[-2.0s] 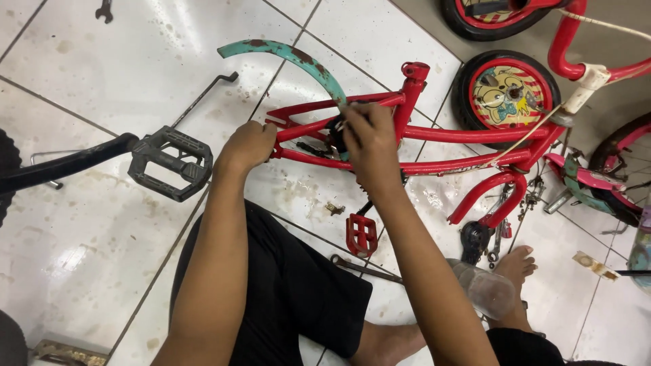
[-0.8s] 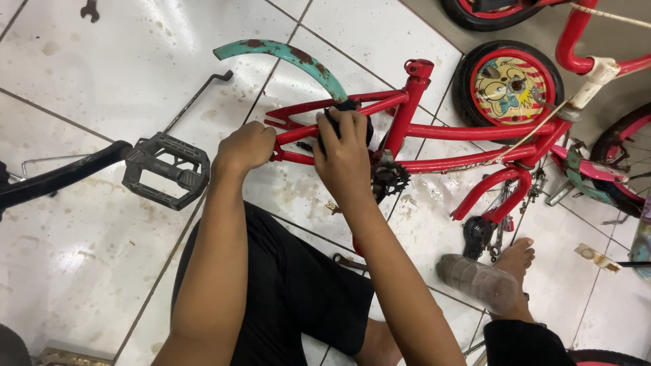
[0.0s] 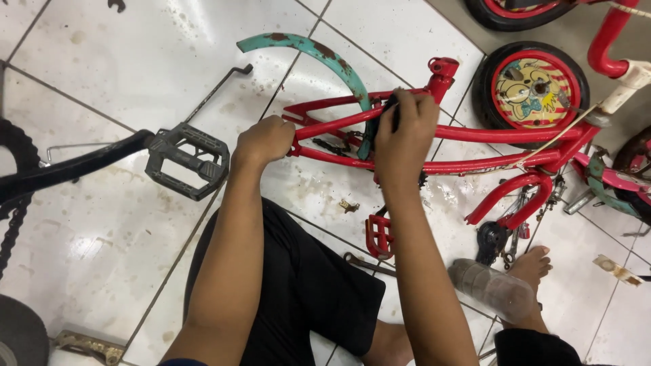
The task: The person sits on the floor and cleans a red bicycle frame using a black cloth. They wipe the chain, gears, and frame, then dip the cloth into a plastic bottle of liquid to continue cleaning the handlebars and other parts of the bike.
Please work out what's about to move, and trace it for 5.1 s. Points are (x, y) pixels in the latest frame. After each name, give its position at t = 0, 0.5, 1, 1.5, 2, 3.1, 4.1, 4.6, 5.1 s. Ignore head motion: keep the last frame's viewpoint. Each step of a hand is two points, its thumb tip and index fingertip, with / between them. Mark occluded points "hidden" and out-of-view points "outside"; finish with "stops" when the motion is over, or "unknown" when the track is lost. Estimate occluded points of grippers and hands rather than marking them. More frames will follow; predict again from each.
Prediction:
red bicycle frame: (440, 131) (436, 132) (433, 133) (431, 126) (430, 126) (425, 131) (431, 128) (432, 125) (428, 122)
black cloth with white print: (384, 116) (384, 117) (375, 108) (361, 115) (337, 134) (360, 143) (324, 131) (351, 119) (303, 127)
left hand: (289, 127)/(282, 135) (291, 127)/(285, 138) (288, 127)/(287, 145) (288, 121)/(284, 137) (289, 112)/(285, 131) (320, 120)/(323, 111) (279, 119)/(286, 135) (271, 101)/(282, 134) (263, 83)/(280, 137)
right hand: (392, 108)/(390, 93) (385, 113)/(383, 99) (365, 124)/(357, 109) (329, 131)/(320, 114) (328, 137)/(324, 123) (347, 147)/(394, 124) (322, 135)/(323, 117) (353, 127)/(357, 104) (305, 142)/(308, 117)

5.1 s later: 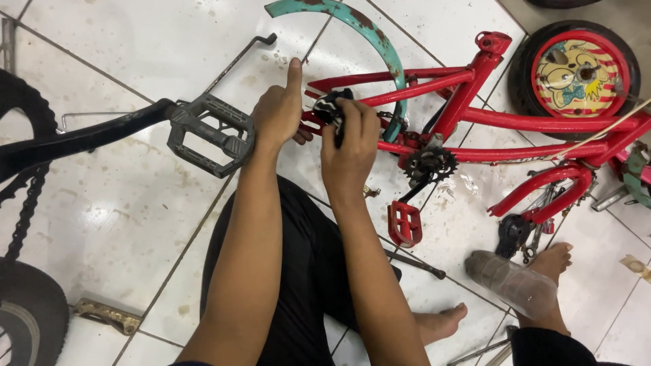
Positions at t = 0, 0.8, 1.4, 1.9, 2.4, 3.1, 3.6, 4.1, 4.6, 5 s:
red bicycle frame: (468, 115) (462, 119) (462, 121) (466, 121) (469, 122) (467, 121) (470, 123) (468, 127) (474, 129) (475, 127)
black cloth with white print: (332, 111) (312, 136) (311, 136) (324, 142) (354, 152) (361, 152) (349, 152) (320, 142) (321, 149) (332, 148)
left hand: (293, 60)/(304, 120) (297, 66)/(300, 119) (298, 66)/(301, 118) (352, 105)/(323, 128) (335, 123)/(312, 134) (345, 129)/(316, 131) (328, 74)/(318, 122) (334, 77)/(312, 131) (336, 81)/(311, 134) (347, 81)/(308, 113)
right hand: (332, 127)/(338, 100) (302, 155)/(297, 135) (303, 149)/(298, 130) (318, 150)/(321, 127) (352, 157)/(360, 138) (359, 158)/(371, 143) (345, 155)/(357, 141) (314, 153)/(324, 132) (319, 157)/(323, 137) (327, 154)/(337, 139)

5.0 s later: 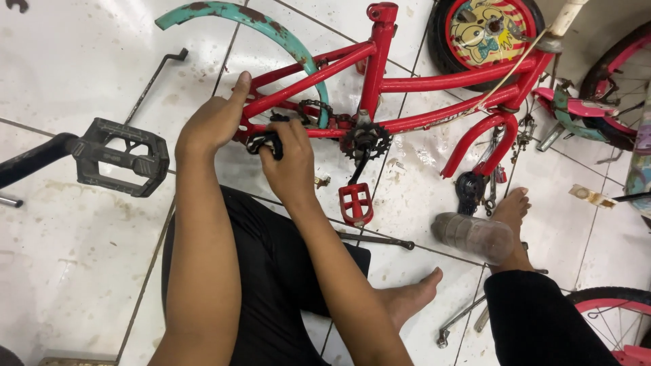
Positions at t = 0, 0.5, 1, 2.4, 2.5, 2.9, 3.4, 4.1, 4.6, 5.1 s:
red bicycle frame: (387, 85) (427, 87) (445, 85) (450, 119) (450, 119) (450, 119) (450, 119) (450, 119) (450, 119) (412, 77)
black cloth with white print: (265, 141) (383, 25) (386, 70) (448, 191) (449, 198) (442, 219) (433, 216) (451, 237) stops
clear plastic bottle: (472, 236) (472, 236) (472, 236) (472, 236) (472, 236) (464, 240) (468, 245) (492, 264) stops
left hand: (254, 73)/(235, 115) (287, 88)/(290, 81) (292, 82)/(292, 84) (462, 229)/(460, 160) (459, 228)/(461, 172) (448, 235)/(448, 202) (444, 222)/(431, 200) (447, 243)/(448, 214) (367, 121)/(368, 102) (389, 98)/(359, 73)
right hand: (263, 149)/(267, 132) (372, 32)/outside (385, 78)/(394, 57) (449, 232)/(438, 212) (447, 237)/(436, 221) (478, 240)/(468, 208) (478, 239)/(464, 220) (474, 227)/(466, 210) (458, 140)/(459, 123) (476, 77)/(499, 51)

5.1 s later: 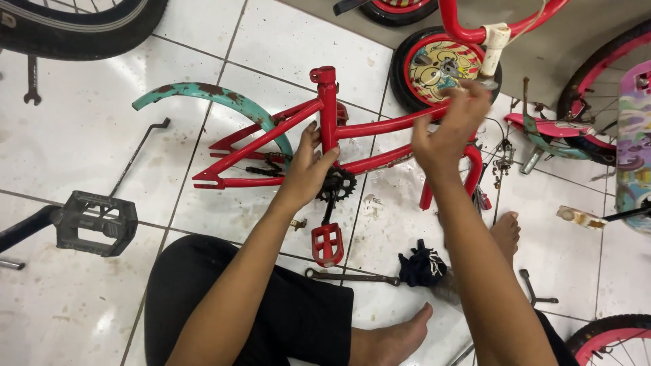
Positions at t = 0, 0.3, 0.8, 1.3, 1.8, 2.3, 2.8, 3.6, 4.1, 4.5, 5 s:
red bicycle frame: (343, 131) (350, 133) (366, 137) (380, 131) (390, 160) (411, 209) (418, 188) (401, 181) (355, 127) (372, 167) (389, 195)
left hand: (338, 147)/(317, 126) (333, 149)/(329, 127) (356, 139)/(340, 109) (355, 105)/(337, 75) (545, 299)/(591, 236) (567, 229)/(513, 265) (292, 162)/(294, 223) (281, 157)/(305, 172) (221, 148)/(276, 159) (216, 113)/(247, 128) (293, 133)/(267, 125)
right hand: (425, 118)/(437, 93) (460, 93)/(471, 101) (491, 126)/(496, 131) (450, 143)/(461, 148) (417, 164)/(429, 172) (392, 189)/(396, 179) (343, 195)/(345, 178) (363, 135)/(358, 109) (351, 63)/(371, 24) (384, 112)/(412, 86) (396, 147)/(427, 126)

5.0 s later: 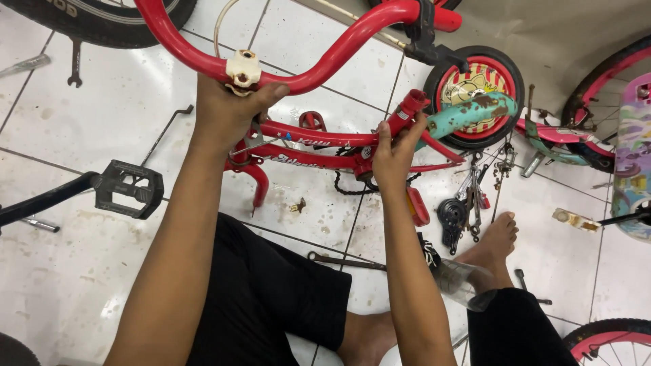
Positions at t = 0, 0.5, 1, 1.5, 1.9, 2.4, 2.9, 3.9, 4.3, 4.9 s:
red bicycle frame: (361, 140) (365, 140) (359, 139) (367, 139) (366, 143) (361, 145) (349, 153) (350, 150) (362, 153) (366, 163)
left hand: (286, 90)/(266, 84) (305, 54)/(281, 49) (293, 65)/(282, 42) (269, 153)/(251, 117) (257, 149)/(252, 118) (263, 133)/(247, 120) (261, 111)/(249, 108) (258, 128)/(239, 104) (244, 146)/(218, 123) (354, 217)/(359, 206)
right hand: (385, 123)/(412, 105) (389, 131)/(419, 115) (389, 131)/(423, 118) (392, 128)/(423, 117) (392, 134)/(423, 123) (390, 142)/(428, 134) (376, 159)/(408, 158) (367, 157)/(407, 163) (386, 178)/(406, 182) (397, 202)/(416, 218)

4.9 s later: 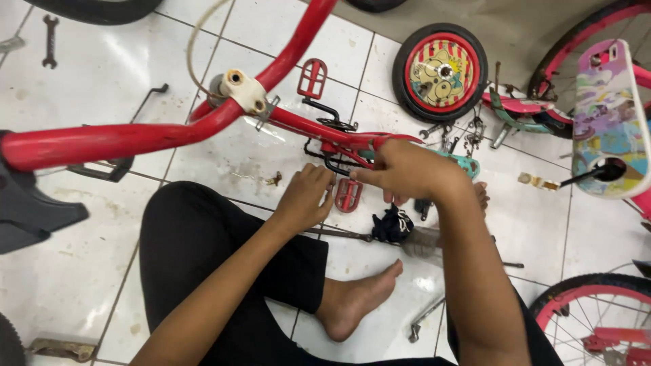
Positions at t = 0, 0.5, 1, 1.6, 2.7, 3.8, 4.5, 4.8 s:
clear plastic bottle: (423, 243) (423, 243) (429, 248) (395, 228) (349, 232) (340, 224) (340, 228) (353, 239)
left hand: (327, 196)/(332, 185) (420, 271)/(432, 221) (423, 266)/(429, 233) (394, 249)/(397, 206) (354, 239)/(352, 209) (354, 236)/(345, 202) (354, 234)/(344, 204) (359, 248)/(352, 214)
right hand: (363, 176)/(383, 191) (455, 227)/(462, 212) (438, 225)/(470, 194) (427, 216)/(426, 212) (346, 247)/(339, 243) (351, 244)/(345, 240) (330, 247)/(325, 244) (320, 242)/(319, 242)

